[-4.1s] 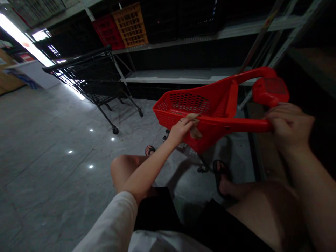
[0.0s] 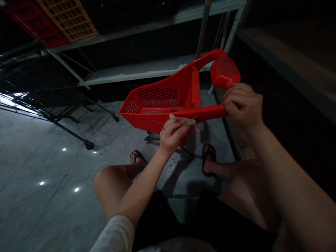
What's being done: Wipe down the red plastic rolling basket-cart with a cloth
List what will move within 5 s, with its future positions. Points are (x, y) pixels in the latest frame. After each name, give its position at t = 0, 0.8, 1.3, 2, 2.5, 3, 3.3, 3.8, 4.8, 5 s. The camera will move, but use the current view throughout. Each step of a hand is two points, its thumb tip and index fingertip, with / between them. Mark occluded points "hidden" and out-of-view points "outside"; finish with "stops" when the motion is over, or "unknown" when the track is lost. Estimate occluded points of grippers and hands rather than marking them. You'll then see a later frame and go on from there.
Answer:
red plastic shopping cart: (174, 102) (171, 98) (184, 101) (194, 101) (197, 99) (199, 100) (199, 98) (197, 99) (191, 105) (194, 104)
beige cloth: (181, 122) (164, 108) (150, 120) (184, 119) (212, 108) (197, 124) (178, 131) (215, 103) (224, 103) (211, 111)
left hand: (183, 126)/(185, 124) (179, 113)/(186, 105) (158, 116)/(158, 111) (173, 130)/(168, 131) (173, 133)/(168, 138) (167, 123)/(170, 130) (161, 118)/(176, 122) (177, 135)/(171, 139) (168, 145)/(171, 142) (177, 140)/(185, 123)
right hand: (223, 103)/(223, 110) (185, 107)/(189, 110) (205, 94)/(203, 98) (181, 122)/(177, 116) (217, 105)/(210, 104) (178, 126)/(172, 125) (169, 137)/(157, 137) (224, 107)/(216, 101) (216, 108)/(219, 101) (201, 114)/(208, 107)

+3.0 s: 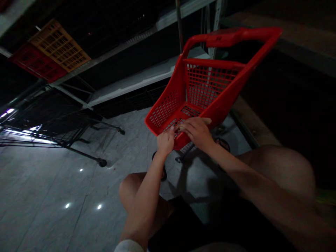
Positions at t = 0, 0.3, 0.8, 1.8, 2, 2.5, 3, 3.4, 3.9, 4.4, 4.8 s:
red plastic shopping cart: (198, 97) (198, 96) (196, 97) (191, 104) (195, 103) (180, 105) (173, 101) (171, 103) (175, 101) stops
beige cloth: (202, 122) (184, 133) (217, 96) (226, 94) (214, 105) (192, 124) (178, 141) (184, 128) (190, 119) (180, 147) (184, 134)
left hand: (171, 128)/(176, 133) (164, 124)/(180, 124) (184, 138)/(179, 142) (177, 149)/(179, 146) (185, 143)/(189, 125) (179, 125)/(194, 106) (179, 119)/(187, 105) (179, 118)/(186, 104) (181, 119)/(189, 106) (184, 119)/(191, 106) (183, 117)/(190, 106)
right hand: (183, 128)/(177, 128) (176, 141)/(164, 143) (227, 98)/(217, 94) (218, 101)/(220, 93) (204, 111)/(209, 102) (189, 127)/(190, 121) (175, 144)/(175, 140) (185, 128)/(185, 120) (193, 114)/(195, 109) (180, 141)/(180, 136) (182, 136)/(181, 130)

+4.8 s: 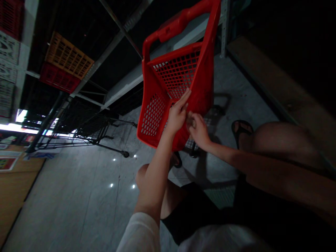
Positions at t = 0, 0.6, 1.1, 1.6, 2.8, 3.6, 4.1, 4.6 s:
beige cloth: (190, 122) (186, 123) (202, 108) (191, 122) (205, 95) (201, 93) (185, 131) (211, 92)
right hand: (189, 125)/(186, 119) (187, 125)/(187, 115) (199, 107)/(205, 100) (187, 128)/(188, 120) (203, 98)/(203, 89) (199, 99)/(200, 90) (184, 135)/(182, 129) (210, 95)/(211, 85)

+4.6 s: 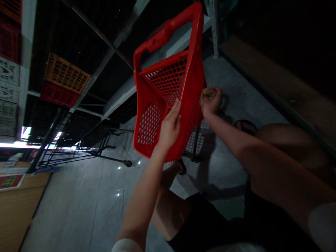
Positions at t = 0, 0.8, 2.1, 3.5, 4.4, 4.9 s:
red plastic shopping cart: (168, 93) (159, 95) (149, 97) (156, 100) (154, 101) (147, 101)
beige cloth: (207, 94) (186, 122) (175, 128) (187, 103) (180, 110) (176, 134)
left hand: (178, 117)/(182, 101) (166, 138)/(168, 124) (163, 136)/(160, 127) (162, 149)/(159, 137) (163, 145)/(164, 136) (168, 137)/(165, 127)
right hand: (207, 98)/(207, 88) (188, 123)/(188, 119) (175, 131)/(173, 127) (188, 104)/(189, 101) (179, 118)/(177, 114) (177, 139)/(174, 135)

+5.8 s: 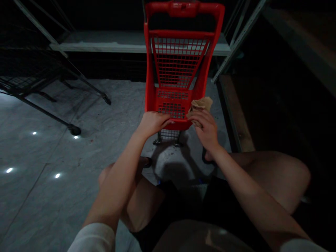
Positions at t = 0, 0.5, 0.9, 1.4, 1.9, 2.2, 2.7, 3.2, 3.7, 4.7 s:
red plastic shopping cart: (177, 77) (175, 75) (173, 70) (171, 71) (171, 70) (168, 69) (163, 70) (163, 71) (162, 69) (166, 72)
beige cloth: (201, 106) (195, 109) (189, 107) (202, 100) (172, 110) (183, 116) (200, 108) (182, 109) (165, 101) (160, 116)
left hand: (172, 122)/(166, 122) (169, 117)/(168, 116) (170, 113)/(172, 112) (166, 113)/(172, 114) (164, 116)/(165, 116) (163, 116)/(166, 114) (163, 116)/(165, 114) (161, 116)/(163, 115) (168, 124)/(165, 101) (154, 119)/(163, 113)
right hand: (194, 122)/(187, 121) (192, 123)/(184, 121) (184, 120)/(175, 115) (200, 112)/(195, 108) (166, 124)/(160, 119) (180, 126)/(177, 124) (204, 115)/(201, 114) (185, 108)/(178, 106) (169, 115)/(167, 95) (184, 106)/(185, 109)

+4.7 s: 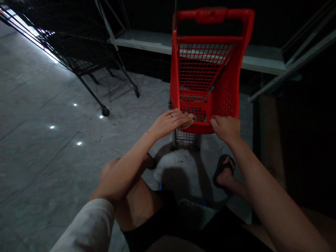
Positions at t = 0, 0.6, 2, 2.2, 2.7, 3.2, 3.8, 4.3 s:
red plastic shopping cart: (206, 80) (213, 84) (217, 88) (221, 85) (227, 90) (233, 100) (236, 102) (234, 100)
beige cloth: (186, 121) (187, 102) (198, 98) (215, 119) (214, 116) (214, 103) (200, 92) (224, 113)
left hand: (180, 122)/(189, 119) (180, 101)/(189, 96) (195, 98)/(202, 95) (214, 124)/(224, 120) (205, 112)/(212, 109) (205, 101)/(211, 97) (193, 94)/(201, 87) (207, 118)/(222, 109)
right hand: (213, 119)/(213, 122) (226, 126)/(221, 130) (221, 137)/(222, 141) (220, 135)/(224, 135) (228, 142)/(225, 143) (260, 148)/(255, 146) (234, 126)/(235, 122) (235, 124)/(233, 122)

